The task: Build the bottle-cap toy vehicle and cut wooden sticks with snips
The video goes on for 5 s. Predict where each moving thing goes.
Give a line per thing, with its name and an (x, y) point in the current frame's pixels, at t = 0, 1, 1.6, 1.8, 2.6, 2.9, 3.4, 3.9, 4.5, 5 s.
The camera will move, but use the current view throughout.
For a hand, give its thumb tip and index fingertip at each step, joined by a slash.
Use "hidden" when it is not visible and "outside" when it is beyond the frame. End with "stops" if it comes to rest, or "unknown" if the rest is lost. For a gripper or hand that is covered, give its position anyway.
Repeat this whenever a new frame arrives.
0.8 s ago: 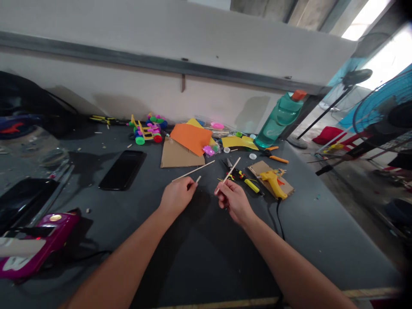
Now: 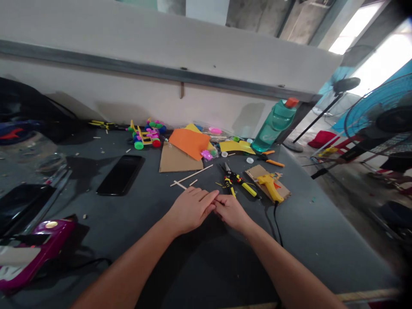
yellow and black snips: (234, 179) (208, 193) (206, 190) (205, 189) stops
thin wooden stick: hidden (185, 183) (180, 180) stops
left hand: (214, 208)/(222, 194) (189, 184)/(192, 188) (187, 176)/(190, 181) (185, 175)/(188, 179) (185, 175)/(188, 181) stops
right hand: (211, 203)/(212, 214) (219, 213)/(215, 195) (216, 206)/(213, 190) (214, 204)/(212, 187) (214, 208)/(211, 195) (214, 208)/(210, 194) (213, 207)/(212, 190) (213, 207)/(212, 188) (212, 209)/(212, 196) (211, 210)/(212, 197)

